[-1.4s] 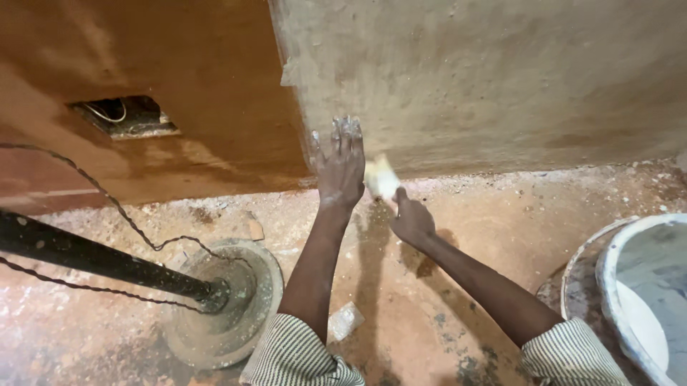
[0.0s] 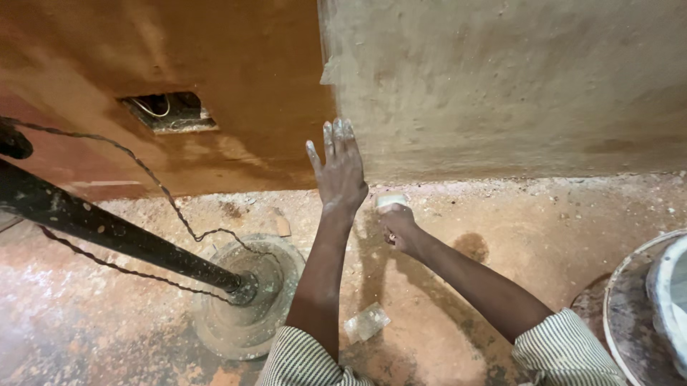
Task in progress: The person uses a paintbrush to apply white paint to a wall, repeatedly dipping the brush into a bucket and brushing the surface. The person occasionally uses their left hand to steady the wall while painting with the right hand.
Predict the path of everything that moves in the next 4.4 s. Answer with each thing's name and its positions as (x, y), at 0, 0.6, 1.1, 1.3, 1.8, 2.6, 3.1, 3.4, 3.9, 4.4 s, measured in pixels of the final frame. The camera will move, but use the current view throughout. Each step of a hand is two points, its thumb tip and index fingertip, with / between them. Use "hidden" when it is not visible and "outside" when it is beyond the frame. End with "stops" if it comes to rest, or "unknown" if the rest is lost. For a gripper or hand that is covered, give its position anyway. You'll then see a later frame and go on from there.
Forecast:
paintbrush with pale handle: (392, 203) (475, 32) (441, 199) (466, 128) (537, 62) (685, 22) (538, 195) (537, 130) (551, 80) (502, 146)
left hand: (346, 179)/(344, 123) (375, 174)/(375, 119) (406, 173)/(410, 120) (414, 169)/(418, 116) (441, 166)/(450, 114) (458, 168)/(475, 119) (457, 165)/(477, 117) (458, 165)/(476, 116) (454, 167)/(470, 117) (447, 162)/(460, 115)
right hand: (378, 218)/(378, 211) (448, 115)/(451, 103) (441, 212)/(429, 214) (476, 143)/(460, 150) (512, 137)/(514, 122) (664, 67)/(672, 69) (536, 215)/(531, 213) (536, 164)/(535, 164) (525, 134)/(529, 137) (501, 166)/(498, 164)

